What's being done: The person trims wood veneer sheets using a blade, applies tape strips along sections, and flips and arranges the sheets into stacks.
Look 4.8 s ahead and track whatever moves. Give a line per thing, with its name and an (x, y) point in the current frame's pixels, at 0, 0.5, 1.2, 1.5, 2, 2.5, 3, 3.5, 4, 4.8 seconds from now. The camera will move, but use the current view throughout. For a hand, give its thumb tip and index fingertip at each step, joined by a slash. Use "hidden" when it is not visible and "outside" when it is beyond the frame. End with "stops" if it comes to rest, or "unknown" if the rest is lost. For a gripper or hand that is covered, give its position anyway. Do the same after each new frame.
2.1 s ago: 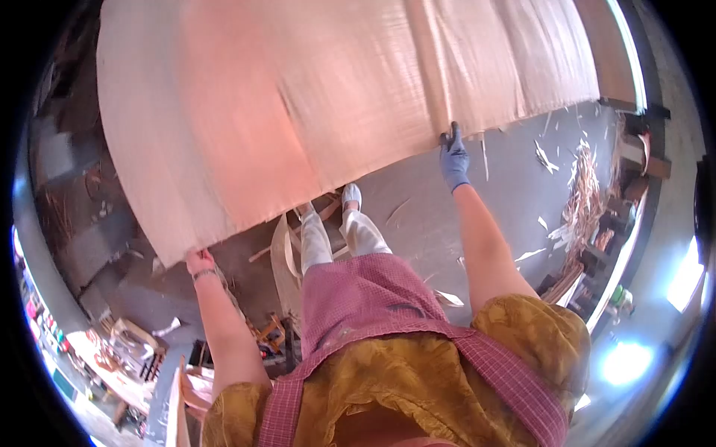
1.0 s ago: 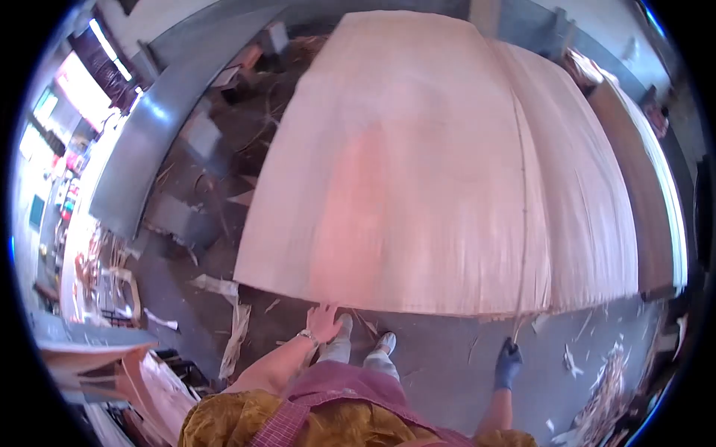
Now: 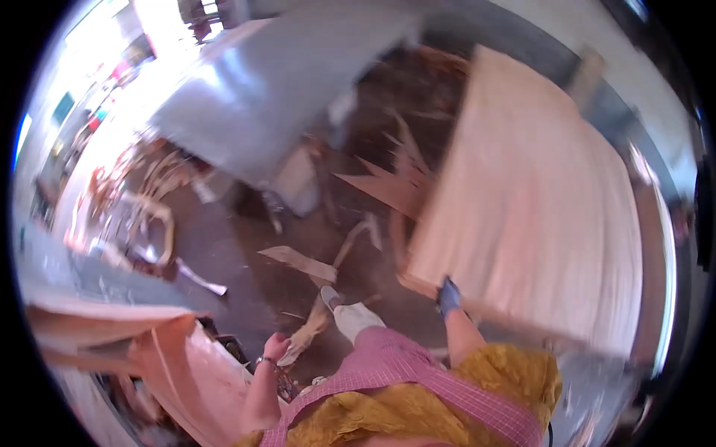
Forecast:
long thin bamboo stick: (444, 138) (323, 72) (157, 81) (139, 83) (144, 79) (149, 97) (150, 118) (157, 98) (160, 91) (152, 106)
small trimming blade: hidden hidden (155, 145) (135, 125) (142, 124) (147, 124) (160, 117) (152, 107) (152, 107) (147, 125)
long narrow veneer strip: hidden hidden hidden hidden hidden (164, 97) (158, 106) (158, 91) (160, 82) (153, 103)
left hand: (289, 341)/(284, 336) (194, 297)/(196, 299) (114, 206)/(117, 211) (112, 216)/(114, 216) (110, 161)/(112, 162) (126, 128)/(125, 131) (129, 136)/(128, 138) (128, 125)/(126, 128) (131, 122)/(129, 126) (133, 122)/(132, 125)
right hand: (447, 275)/(439, 280) (300, 164)/(298, 171) (156, 125)/(157, 133) (137, 115)/(136, 120) (136, 116)/(135, 121) (144, 125)/(150, 123) (157, 118)/(159, 120) (150, 109)/(154, 107) (150, 109)/(154, 106) (147, 125)/(148, 124)

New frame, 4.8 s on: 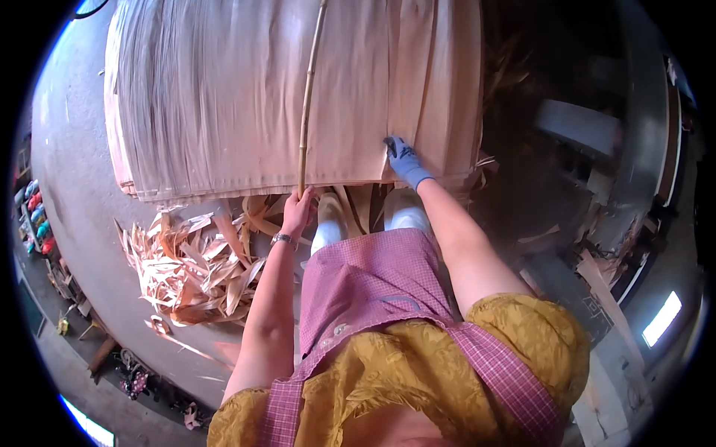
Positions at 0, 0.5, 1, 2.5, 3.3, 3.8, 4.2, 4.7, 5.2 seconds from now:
long thin bamboo stick: (311, 73) (311, 77) (317, 44) outside stops
small trimming blade: (390, 145) (390, 159) (385, 167) (512, 233) (623, 85) hidden hidden hidden hidden
long narrow veneer strip: (412, 73) (412, 82) (399, 32) outside outside outside outside outside hidden
left hand: (310, 186)/(313, 196) (312, 185)/(315, 194) (316, 185)/(317, 197) (333, 236)/(312, 236) (509, 30)/(499, 28) outside unknown
right hand: (389, 147)/(386, 139) (380, 164)/(388, 156) (384, 172)/(385, 160) (514, 233)/(509, 225) (624, 82)/(616, 78) unknown

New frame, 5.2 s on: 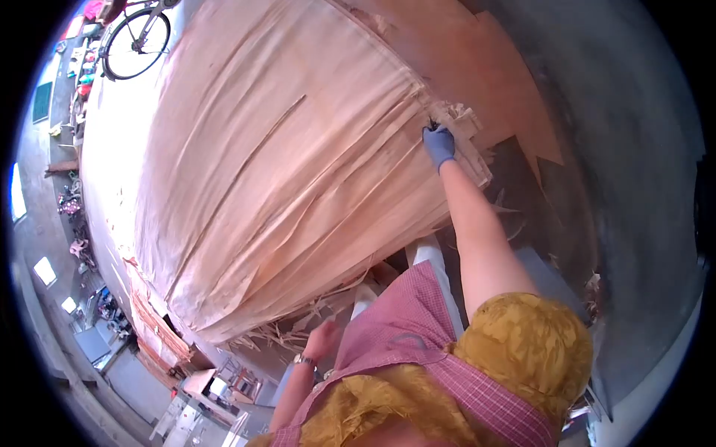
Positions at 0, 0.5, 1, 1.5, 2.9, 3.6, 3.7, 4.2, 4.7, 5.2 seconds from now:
small trimming blade: (432, 123) (437, 133) (431, 85) (404, 82) (413, 94) (484, 211) (457, 211) (355, 335) (254, 342) hidden
long narrow veneer strip: (330, 201) (333, 203) (333, 211) (333, 218) (339, 228) (333, 284) (328, 291) (281, 328) (287, 392) (260, 413)
left hand: (338, 331)/(336, 326) (386, 191)/(362, 155) (372, 187)/(370, 167) (376, 193)/(378, 175) (377, 198)/(379, 177) (388, 273)/(387, 271) (394, 284)/(394, 280) (340, 352)/(334, 339) (308, 413)/(308, 409) outside
right hand: (423, 126)/(432, 132) (424, 132)/(428, 139) (415, 89)/(430, 86) (390, 94)/(399, 95) (408, 104)/(413, 103) (482, 218)/(482, 203) (453, 228)/(451, 207) (360, 351)/(355, 334) (257, 347)/(257, 341) (230, 371)/(237, 362)

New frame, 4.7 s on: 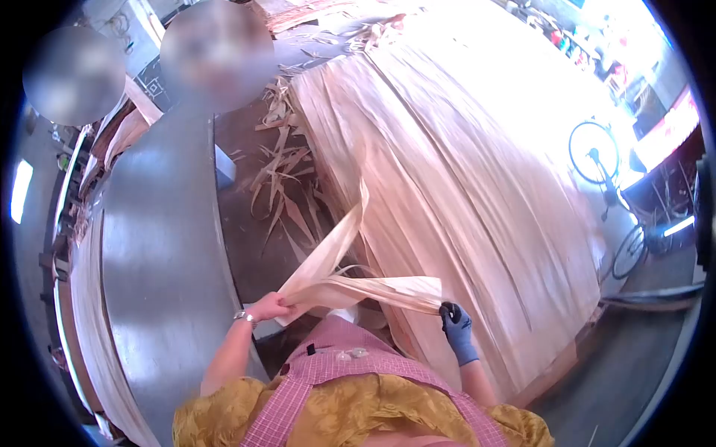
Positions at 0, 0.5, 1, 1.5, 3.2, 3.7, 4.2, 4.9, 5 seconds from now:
small trimming blade: (451, 311) hidden hidden hidden hidden hidden (190, 64) (218, 50) (233, 44)
long narrow veneer strip: (313, 274) (232, 162) (184, 116) (188, 76) (150, 32) (164, 43) hidden hidden hidden
left hand: (293, 312)/(295, 308) (142, 156)/(148, 151) (93, 122)/(99, 124) (126, 112)/(130, 109) (159, 50)/(161, 45) (184, 62)/(186, 61) (224, 65)/(225, 67) (239, 48)/(240, 49) (246, 45)/(246, 47)
right hand: (443, 311)/(445, 308) (346, 182)/(349, 194) (260, 95)/(259, 98) (243, 39)/(246, 41) (156, 14)/(154, 13) (181, 53)/(179, 56) (190, 63)/(190, 66) (217, 49)/(221, 50) (231, 43)/(236, 43)

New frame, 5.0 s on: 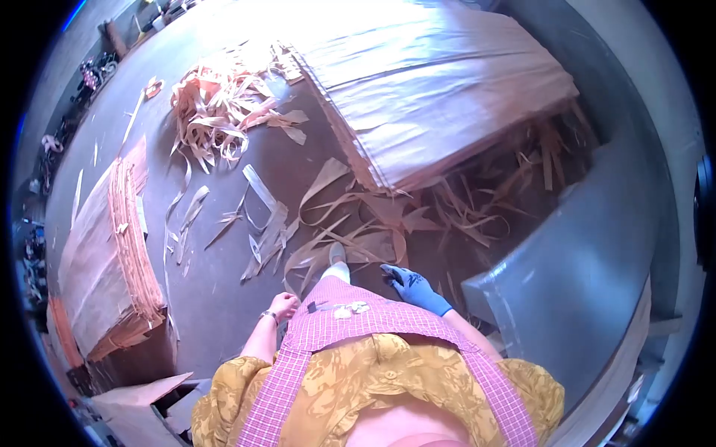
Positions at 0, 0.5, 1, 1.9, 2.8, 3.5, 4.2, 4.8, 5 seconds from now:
long thin bamboo stick: (420, 65) (420, 65) (420, 65) (383, 37) hidden (338, 129) (330, 115) (337, 102) (334, 103)
small trimming blade: (389, 277) (363, 169) (373, 117) (349, 67) (329, 61) (360, 95) (350, 100) (369, 82) (365, 76)
split pale veneer sheet: (436, 95) (436, 95) (436, 95) (404, 63) (386, 39) (385, 69) (385, 58) (409, 43) (410, 39)
left hand: (295, 297)/(296, 297) (254, 198)/(256, 200) (277, 112)/(277, 115) (325, 70)/(333, 66) (320, 50)/(318, 52) (323, 37)/(314, 33) (323, 56)/(325, 47) (348, 54)/(349, 54) (351, 48)/(354, 49)
right hand: (391, 281)/(388, 268) (357, 174)/(359, 171) (362, 115)/(374, 124) (341, 64)/(354, 67) (325, 58)/(328, 61) (351, 92)/(357, 100) (342, 95)/(348, 103) (358, 74)/(362, 86) (354, 70)/(358, 79)

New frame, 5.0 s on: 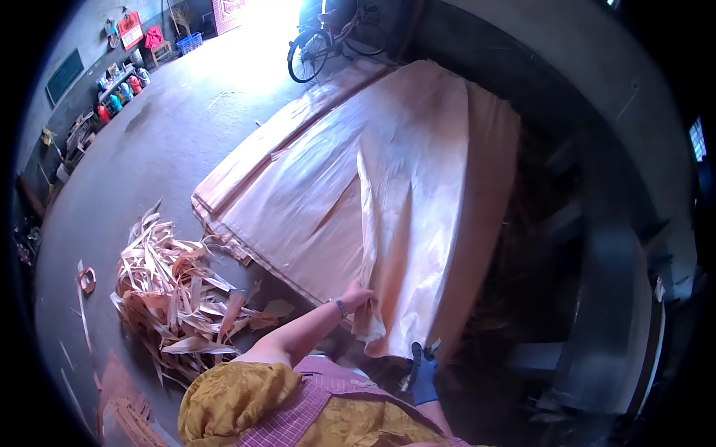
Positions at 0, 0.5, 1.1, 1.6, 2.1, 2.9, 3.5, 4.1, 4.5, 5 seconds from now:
long thin bamboo stick: (406, 382) (466, 424) (567, 431) (605, 411) hidden hidden hidden hidden hidden hidden
small trimming blade: (433, 348) (495, 392) (596, 406) (623, 389) (609, 394) (591, 395) (594, 390) (601, 391) (602, 394) (592, 402)
split pale veneer sheet: (408, 207) (483, 264) (602, 321) (623, 311) (615, 328) (606, 322) (609, 319) (612, 322) stops
left hand: (375, 293)/(373, 284) (447, 335)/(443, 337) (576, 349)/(573, 348) (605, 342)/(603, 339) (596, 361)/(593, 358) (578, 363)/(576, 355) (585, 363)/(580, 356) (587, 356)/(581, 354) (573, 360)/(569, 357) (589, 371)/(595, 360)
right hand: (415, 345)/(420, 347) (480, 393)/(480, 395) (589, 407)/(586, 410) (620, 387)/(618, 391) (607, 392)/(606, 395) (589, 394)/(587, 395) (591, 390)/(590, 393) (598, 390)/(597, 391) (602, 391)/(598, 395) (592, 402)/(589, 405)

